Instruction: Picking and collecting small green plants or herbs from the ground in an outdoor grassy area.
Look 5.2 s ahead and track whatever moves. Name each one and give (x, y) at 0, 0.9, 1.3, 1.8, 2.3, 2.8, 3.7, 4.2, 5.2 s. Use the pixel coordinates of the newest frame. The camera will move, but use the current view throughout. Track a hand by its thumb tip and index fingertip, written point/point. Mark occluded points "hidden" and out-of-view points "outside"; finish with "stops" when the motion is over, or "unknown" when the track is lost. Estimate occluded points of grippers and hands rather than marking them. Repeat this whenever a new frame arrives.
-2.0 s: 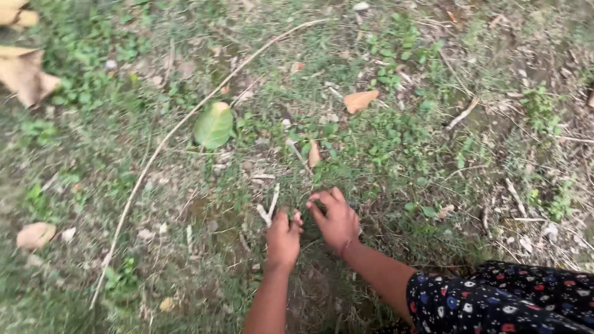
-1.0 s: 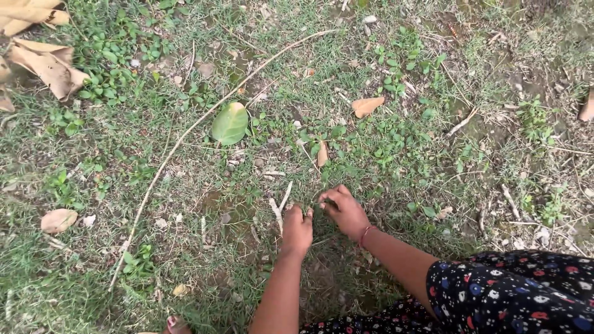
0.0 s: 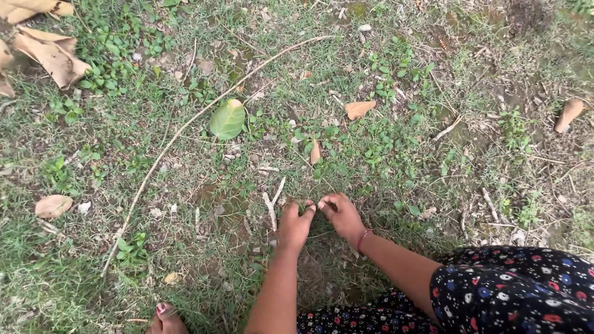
right hand: (320, 205)/(323, 205) (324, 202)/(319, 195) (323, 201)/(320, 197) (324, 195)/(326, 201) (324, 211)/(327, 210) (318, 204)/(322, 194) (322, 195)/(324, 191) (324, 193)/(322, 187) (318, 200)/(318, 197)

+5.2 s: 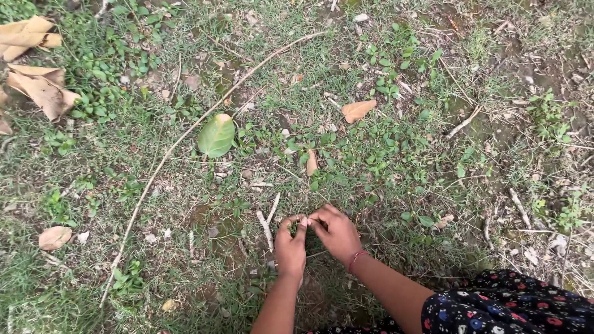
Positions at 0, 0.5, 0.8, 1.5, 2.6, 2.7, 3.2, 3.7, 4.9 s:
small bunch of green grass sprigs: (294, 227) (285, 227) (286, 227) (290, 218) (276, 210) (275, 209) (282, 203) (290, 202) (299, 191)
left hand: (304, 222)/(302, 219) (291, 223)/(291, 220) (294, 221)/(293, 221) (295, 213)/(292, 212) (282, 203)/(280, 205) (282, 203)/(280, 205) (292, 198)/(284, 196) (294, 199)/(287, 192) (305, 191)/(301, 186)
right hand: (312, 222)/(313, 218) (314, 210)/(309, 200) (311, 214)/(311, 209) (320, 208)/(319, 205) (303, 188)/(303, 186) (305, 189)/(305, 188) (297, 200)/(296, 196) (311, 209)/(313, 204) (319, 189)/(324, 187)

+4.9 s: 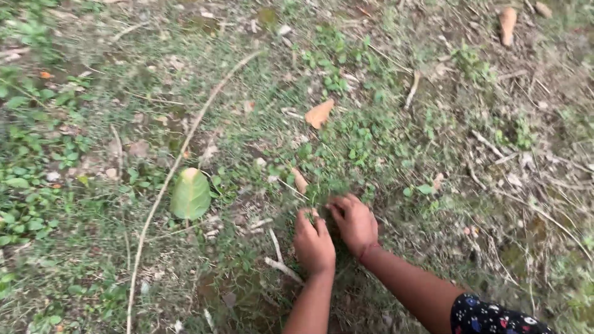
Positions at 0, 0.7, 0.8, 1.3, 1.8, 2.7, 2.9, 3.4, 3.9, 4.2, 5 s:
small bunch of green grass sprigs: (311, 218) (325, 217) (325, 218) (327, 223) (316, 226) (319, 229) (317, 229) (316, 228) (315, 228) (308, 224) (307, 228)
left hand: (318, 216)/(309, 212) (330, 217)/(324, 212) (330, 220)/(324, 213) (331, 229)/(322, 213) (325, 225)/(321, 222) (329, 228)/(324, 224) (328, 227)/(324, 224) (327, 227)/(323, 224) (326, 226)/(320, 225) (316, 220)/(315, 220) (315, 227)/(306, 220)
right hand: (330, 207)/(332, 203) (341, 223)/(341, 221) (344, 219)/(343, 219) (338, 225)/(339, 214) (344, 209)/(344, 198) (335, 208)/(336, 199) (334, 208)/(333, 197) (337, 204)/(339, 203) (335, 231)/(336, 227) (348, 216)/(344, 213) (334, 225)/(331, 211)

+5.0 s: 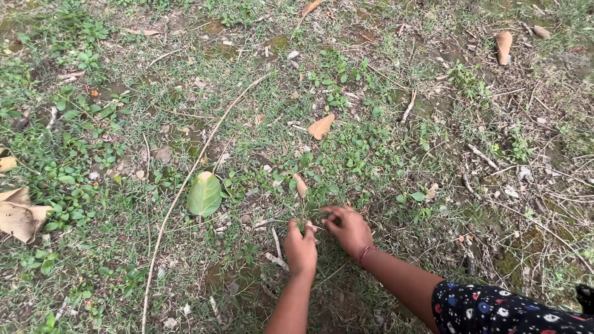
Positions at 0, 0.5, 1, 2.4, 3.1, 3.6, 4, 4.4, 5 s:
small bunch of green grass sprigs: (302, 225) (300, 227) (304, 228) (304, 226) (296, 226) (301, 230) (285, 222) (285, 217) (288, 213)
left hand: (309, 224)/(301, 219) (307, 225)/(295, 219) (311, 228)/(297, 219) (311, 228)/(299, 216) (301, 225)/(289, 217) (308, 229)/(301, 221) (289, 220)/(279, 215) (294, 215)/(276, 211) (295, 212)/(278, 208)
right hand: (325, 222)/(323, 210) (320, 225)/(324, 222) (321, 218)/(323, 224) (320, 216)/(319, 221) (319, 217)/(322, 221) (318, 232)/(316, 227) (315, 218)/(310, 214) (304, 204)/(296, 193) (299, 198)/(300, 194)

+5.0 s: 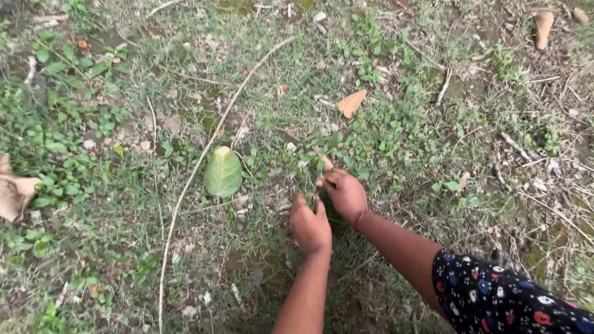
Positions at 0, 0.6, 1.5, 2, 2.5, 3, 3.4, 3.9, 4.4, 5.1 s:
small bunch of green grass sprigs: (310, 200) (313, 211) (292, 217) (292, 215) (290, 219) (288, 213) (277, 217) (303, 218) (305, 209) (274, 203)
left hand: (318, 200)/(298, 194) (328, 203)/(313, 200) (301, 211)/(287, 209) (302, 207)/(294, 205) (301, 214)/(283, 210) (297, 218)/(291, 209) (288, 216)/(286, 211) (313, 219)/(313, 213) (312, 206)/(307, 204) (278, 202)/(286, 199)
right hand: (322, 184)/(322, 180) (327, 207)/(322, 201) (310, 195)/(305, 194) (315, 212)/(313, 207) (301, 200)/(295, 192) (305, 205)/(302, 200) (304, 215)/(300, 211) (324, 231)/(317, 221) (334, 214)/(332, 209) (327, 223)/(326, 215)

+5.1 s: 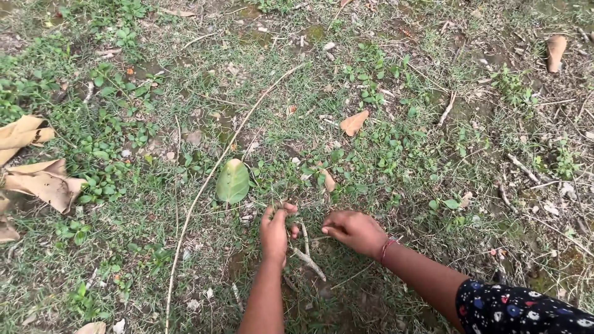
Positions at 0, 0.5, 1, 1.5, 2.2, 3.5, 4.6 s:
pale forked twig: (308, 259) (308, 259) (308, 258) (347, 186) (346, 197) stops
small bunch of green grass sprigs: (278, 211) (285, 217) (278, 215) (285, 217) (298, 219) (293, 221) (290, 221)
left hand: (282, 210)/(289, 208) (288, 214)/(299, 215) (281, 214)/(290, 212) (292, 218)/(299, 216) (306, 220)/(314, 218) (307, 217)/(305, 219) (300, 220)/(299, 219)
right hand: (325, 231)/(326, 224) (350, 196)/(351, 191) (322, 245)/(311, 239) (351, 198)/(341, 195) (345, 227)/(344, 220) (335, 223)/(329, 217) (321, 219)/(309, 206)

